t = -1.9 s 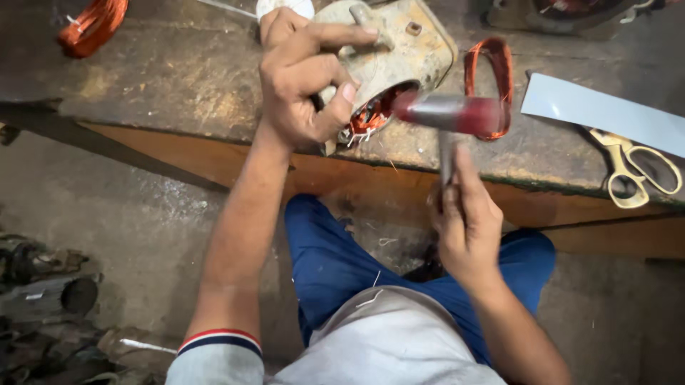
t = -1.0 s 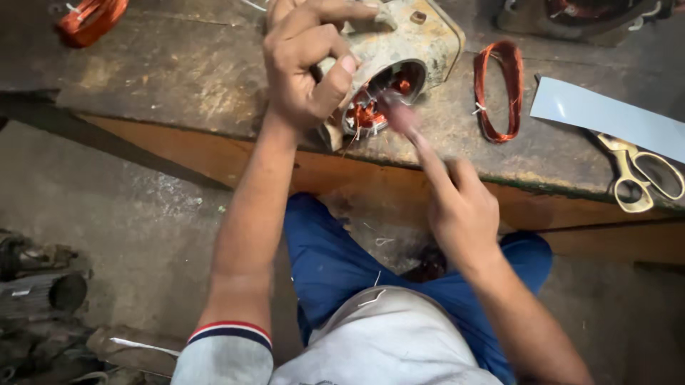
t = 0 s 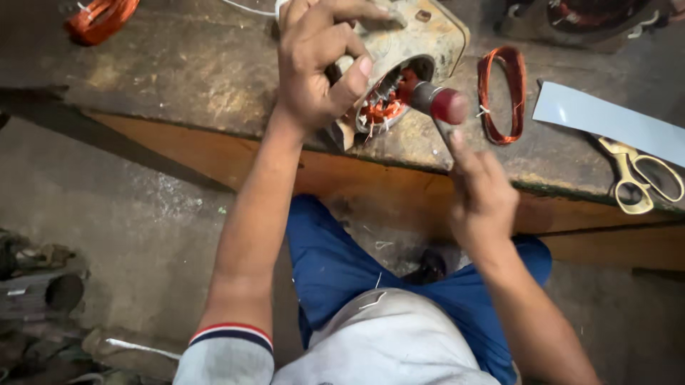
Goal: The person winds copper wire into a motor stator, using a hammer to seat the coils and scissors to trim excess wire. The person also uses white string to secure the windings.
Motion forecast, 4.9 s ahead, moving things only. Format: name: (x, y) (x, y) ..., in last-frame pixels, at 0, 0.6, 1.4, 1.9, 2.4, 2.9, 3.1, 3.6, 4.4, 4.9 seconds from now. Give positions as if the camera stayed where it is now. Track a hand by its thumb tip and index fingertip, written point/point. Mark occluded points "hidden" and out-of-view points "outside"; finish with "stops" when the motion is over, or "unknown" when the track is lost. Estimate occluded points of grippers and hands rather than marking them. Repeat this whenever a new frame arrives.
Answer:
metal motor stator housing: (394, 60) (398, 62) (375, 64) (408, 70) (406, 67) (407, 66) (401, 69) (392, 59) (390, 87) (364, 73)
red-tipped hammer with metal handle: (447, 137) (408, 138) (490, 199) (457, 160) (453, 156) (452, 148) (419, 150) (446, 146) (622, 134) (633, 135)
left hand: (362, 69)/(353, 69) (360, 74)/(348, 67) (404, 13)/(379, 9) (417, 43)/(406, 3) (416, 38)/outside (415, 32)/outside (413, 25)/outside (403, 22)/(387, 1) (388, 100)/(391, 61) (274, 66)/(282, 40)
right hand: (460, 172)/(442, 132) (434, 179)/(430, 140) (487, 229)/(501, 196) (444, 201)/(442, 164) (457, 183)/(444, 148) (435, 184)/(452, 152) (419, 182)/(429, 151) (460, 173)/(442, 140) (636, 160)/(629, 128) (397, 158)/(389, 120)

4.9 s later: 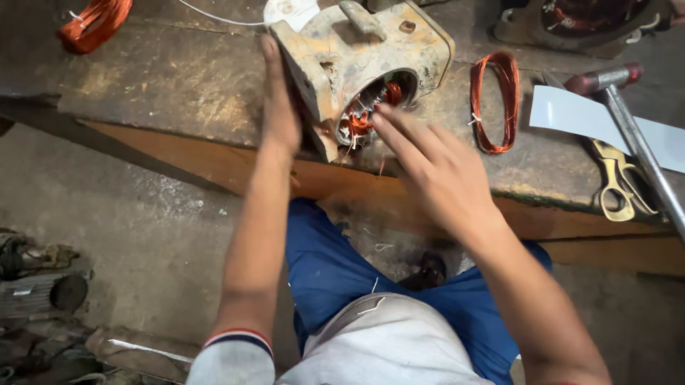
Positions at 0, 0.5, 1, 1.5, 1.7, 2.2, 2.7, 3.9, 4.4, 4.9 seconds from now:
metal motor stator housing: (362, 71) (373, 64) (378, 65) (371, 72) (367, 63) (368, 81) stops
tied copper wire coil: (495, 103) (495, 103) (495, 103) (495, 103) (498, 85) (502, 239) (676, 264) (483, 259) (457, 248) (477, 266)
left hand: (269, 62)/(278, 33) (278, 58)/(319, 78) (295, 64)/(329, 69) (289, 70)/(313, 63) (280, 64)/(312, 57) (247, 95)/(242, 74) (397, 181)/(401, 152) (439, 243)/(450, 155) (425, 244)/(418, 179) (454, 257)/(449, 274)
right hand: (394, 160)/(386, 121) (392, 149)/(377, 114) (401, 152)/(378, 124) (413, 152)/(411, 126) (481, 131)/(508, 107) (558, 263)/(560, 249) outside/(667, 293) (561, 267)/(540, 241) (521, 252)/(521, 235) (513, 254)/(508, 247)

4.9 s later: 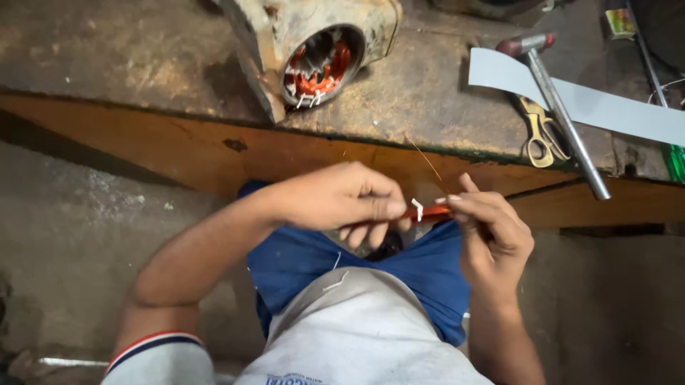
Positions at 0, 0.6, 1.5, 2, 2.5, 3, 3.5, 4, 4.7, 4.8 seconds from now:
metal motor stator housing: (310, 41) (310, 41) (310, 41) (310, 41) (310, 41) (310, 41) (310, 41) (310, 41) (325, 65) (331, 69)
tied copper wire coil: (423, 214) (402, 232) (411, 246) (540, 161) (399, 202) (344, 176) (347, 165) (350, 137) (342, 85) (351, 91)
left hand: (402, 208)/(400, 228) (389, 216)/(387, 229) (404, 235)/(402, 238) (442, 277)/(431, 238) (343, 198)/(362, 164) (342, 183)/(339, 161) (324, 175)/(336, 175) (330, 150)/(338, 144) (279, 47)/(291, 30) (293, 60)/(314, 46)
right hand: (453, 201)/(448, 194) (444, 227)/(457, 225) (425, 252)/(431, 250) (540, 241)/(554, 239) (449, 224)/(446, 210) (343, 228)/(331, 141) (346, 226)/(365, 155) (342, 172)/(354, 164) (332, 110)/(351, 116) (335, 108)/(354, 115)

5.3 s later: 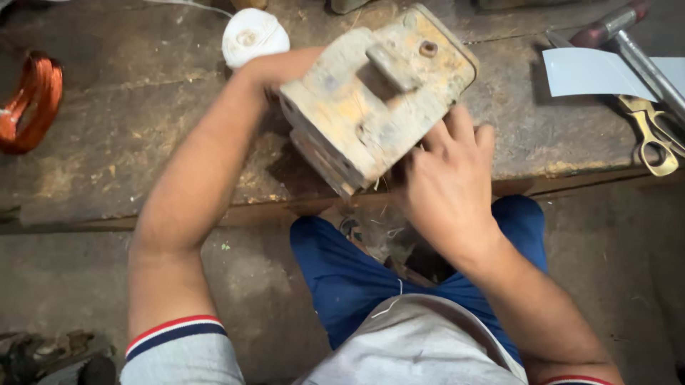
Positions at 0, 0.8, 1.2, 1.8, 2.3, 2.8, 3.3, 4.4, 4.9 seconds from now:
metal motor stator housing: (375, 98) (363, 96) (360, 98) (347, 94) (350, 96) (345, 100) (343, 100) (334, 96) (324, 123)
tied copper wire coil: (404, 128) (426, 127) (424, 128) (411, 119) (394, 127) (391, 140) (386, 130) (366, 145) (366, 145)
brass-handled scissors: (642, 115) (642, 115) (642, 115) (642, 115) (642, 115) (642, 115) (642, 115) (642, 115) (621, 131)
long white insulation paper strip: (619, 75) (619, 75) (619, 75) (619, 75) (619, 75) (619, 75) (619, 75) (619, 75) outside
left hand: (339, 92)/(358, 76) (341, 90)/(362, 46) (332, 93)/(353, 60) (312, 107)/(335, 54) (307, 103)/(317, 84) (302, 113)/(317, 84) (306, 108)/(321, 80) (272, 97)/(279, 49) (564, 69)/(535, 46)
right hand: (391, 164)/(401, 144) (396, 158)/(410, 132) (399, 161)/(407, 144) (391, 148)/(415, 145) (391, 159)/(399, 142) (406, 182)/(384, 146) (393, 175)/(387, 140) (464, 212)/(450, 174) (587, 188)/(614, 165)

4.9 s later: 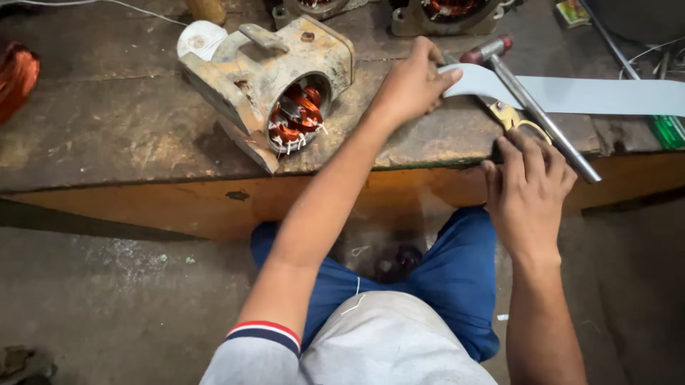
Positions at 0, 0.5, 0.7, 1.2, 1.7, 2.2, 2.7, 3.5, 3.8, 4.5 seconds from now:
metal motor stator housing: (270, 88) (270, 88) (270, 88) (270, 88) (270, 88) (270, 88) (270, 88) (286, 82) stops
brass-handled scissors: (510, 118) (454, 219) (422, 197) (409, 161) (420, 116) (438, 125) stops
long white insulation paper strip: (567, 94) (547, 115) (539, 108) (523, 104) (472, 110) stops
small white insulation paper piece: hidden hidden hidden hidden (368, 164) (333, 219) (322, 231) (296, 127) (291, 128) (293, 133)
left hand: (460, 70)/(439, 55) (416, 98)/(413, 64) (410, 101)/(407, 69) (397, 100)/(395, 70) (360, 173)/(351, 151) (321, 213)/(321, 209) (310, 214)/(307, 216) (248, 116)/(242, 76) (249, 115)/(241, 82) (242, 114)/(237, 83)
right hand: (488, 164)/(504, 142) (438, 242)/(428, 251) (422, 239)/(404, 233) (400, 192)/(399, 207) (443, 153)/(447, 124) (348, 226)/(344, 215) (332, 238)/(335, 225) (311, 137)/(320, 139) (299, 134)/(311, 136) (313, 149)/(308, 131)

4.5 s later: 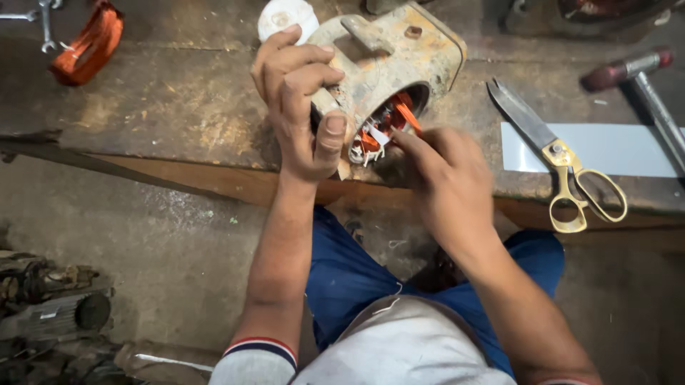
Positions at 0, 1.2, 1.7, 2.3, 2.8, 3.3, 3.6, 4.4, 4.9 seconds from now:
metal motor stator housing: (381, 77) (365, 99) (380, 73) (392, 51) hidden hidden hidden (414, 58) (415, 56)
tied copper wire coil: (402, 113) (402, 113) (402, 113) (402, 113) (410, 124) (402, 115) (410, 118) (430, 126) (429, 125)
brass-handled scissors: (558, 154) (547, 155) (572, 134) (566, 141) (576, 138) stops
left hand: (340, 115)/(332, 72) (367, 136)/(316, 42) unknown
right hand: (397, 156)/(397, 136) (499, 131)/(514, 116) (523, 112)/(534, 101) (517, 115)/(523, 105) (430, 158)/(417, 123) (438, 149)/(421, 129) (443, 131)/(449, 116) (428, 126)/(452, 109) (431, 117)/(450, 111)

